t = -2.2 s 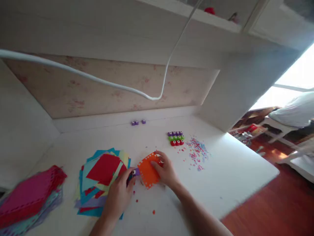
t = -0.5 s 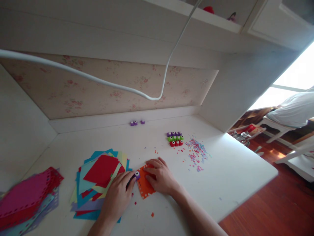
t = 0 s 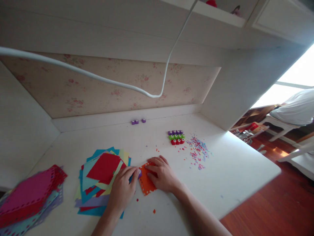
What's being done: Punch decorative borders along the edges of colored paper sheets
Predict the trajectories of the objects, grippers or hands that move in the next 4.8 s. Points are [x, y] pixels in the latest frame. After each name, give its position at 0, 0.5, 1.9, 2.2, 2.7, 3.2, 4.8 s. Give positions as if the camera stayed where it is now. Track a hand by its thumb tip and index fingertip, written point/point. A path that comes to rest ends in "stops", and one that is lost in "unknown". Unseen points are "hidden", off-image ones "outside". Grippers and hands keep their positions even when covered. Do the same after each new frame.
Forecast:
purple craft punch: [139, 174] [139, 173] [136, 171] [141, 173] [159, 149] [181, 127] [178, 129]
left hand: [138, 171]/[139, 169] [138, 170]/[138, 173] [136, 175]/[134, 164] [140, 178]/[139, 166] [142, 179]/[144, 173] [141, 179]/[145, 178] [140, 182]/[146, 179]
right hand: [150, 174]/[144, 170] [150, 174]/[144, 170] [151, 168]/[145, 162] [146, 177]/[139, 169] [161, 150]/[161, 147] [181, 126]/[182, 125] [139, 124]/[140, 121]

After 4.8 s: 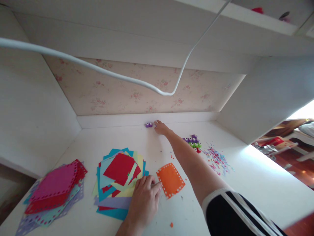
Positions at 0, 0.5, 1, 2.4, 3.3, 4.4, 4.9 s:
purple craft punch: [156, 124] [159, 129] [163, 170] [160, 177] stops
left hand: [157, 189]/[163, 187] [157, 190]/[163, 188] [159, 185]/[159, 172] [155, 181]/[155, 173] stops
right hand: [154, 128]/[154, 125] [156, 131]/[157, 128] [161, 171]/[160, 157] [173, 174]/[171, 168] [169, 179]/[168, 165] [171, 177]/[169, 163] [171, 177]/[169, 162]

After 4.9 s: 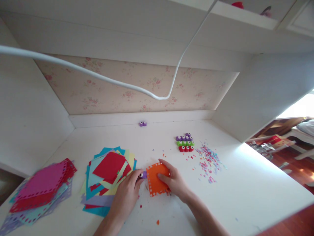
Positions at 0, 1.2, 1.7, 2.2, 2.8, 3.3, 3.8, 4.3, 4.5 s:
orange paper sheet: [158, 179] [154, 185] [154, 186] [155, 186] [155, 186] [155, 187] [156, 186] [156, 185] [156, 183]
purple craft punch: [143, 175] [144, 175] [144, 175] [144, 175] [146, 174] [145, 177] [142, 176] [141, 174] [137, 170]
left hand: [141, 179]/[143, 171] [141, 179]/[144, 171] [142, 178]/[144, 172] [142, 177]/[144, 170] [147, 172]/[147, 173] [150, 173]/[145, 170] [146, 170]/[143, 172] [140, 178]/[142, 170] [137, 174]/[137, 165]
right hand: [159, 174]/[159, 160] [158, 183]/[152, 175] [158, 184]/[153, 176] [158, 185]/[153, 176] [158, 185]/[153, 177] [159, 185]/[154, 177] [159, 185]/[154, 177] [160, 183]/[154, 175] [160, 182]/[154, 174]

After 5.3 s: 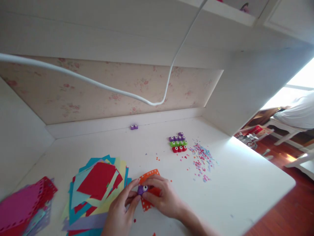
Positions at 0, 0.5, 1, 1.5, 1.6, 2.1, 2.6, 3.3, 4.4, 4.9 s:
orange paper sheet: [150, 187] [150, 187] [150, 187] [150, 187] [150, 187] [149, 192] [145, 189] [144, 193] [147, 203] [147, 200]
purple craft punch: [142, 189] [163, 157] [176, 132] stops
left hand: [138, 196]/[138, 181] [133, 193]/[135, 186] [128, 193]/[130, 186] [138, 196]/[140, 186] [143, 198]/[143, 184] [144, 199]/[147, 185] [137, 190]/[137, 180] [136, 188]/[137, 186] [141, 192]/[144, 191] [139, 193]/[141, 196]
right hand: [145, 196]/[140, 187] [165, 156]/[165, 155] [175, 132]/[175, 131] [163, 143]/[160, 142] [157, 164]/[152, 158] [151, 198]/[146, 184] [148, 183]/[148, 179] [148, 187]/[147, 180] [147, 191]/[144, 188] [152, 185]/[151, 183]

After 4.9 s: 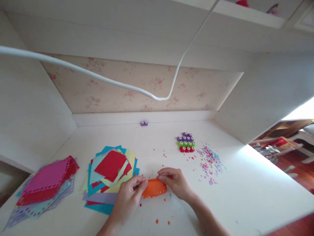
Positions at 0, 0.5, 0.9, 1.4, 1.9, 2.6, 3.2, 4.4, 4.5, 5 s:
orange paper sheet: [154, 188] [162, 170] [161, 172] [160, 168] [163, 172] [159, 179] [159, 181] [157, 182] [156, 183] [156, 186]
purple craft punch: [143, 123] [143, 123] [143, 123] [144, 138] [146, 161] [149, 178] [149, 181] [150, 182] [151, 183] [151, 185]
left hand: [147, 181]/[149, 184] [154, 165]/[155, 168] [148, 129]/[148, 125] unknown
right hand: [159, 176]/[158, 174] [164, 165]/[163, 159] [164, 167]/[163, 157] [163, 168]/[160, 163] [165, 170]/[162, 165] [160, 176]/[156, 172] [159, 178]/[154, 175] [158, 179]/[153, 174] [157, 179]/[153, 173] [158, 188]/[152, 178]

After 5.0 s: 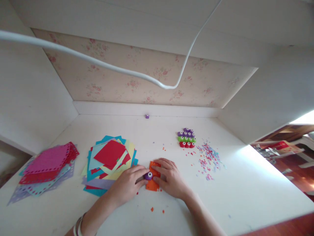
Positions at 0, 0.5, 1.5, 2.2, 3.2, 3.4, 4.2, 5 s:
purple craft punch: [148, 176] [149, 178] [149, 178] hidden [147, 174] [146, 174] [149, 175] [184, 130]
left hand: [147, 179]/[152, 171] [147, 181]/[152, 174] [151, 174]/[153, 175] [149, 182]/[150, 179] [148, 179]/[151, 172] [149, 177]/[150, 170] [147, 178]/[150, 167] [146, 175]/[149, 170]
right hand: [155, 179]/[151, 169] [155, 182]/[151, 167] [156, 181]/[155, 163] [162, 169]/[158, 161] [163, 171]/[160, 157] [164, 171]/[160, 158] [151, 179]/[147, 170] [185, 128]/[185, 128]

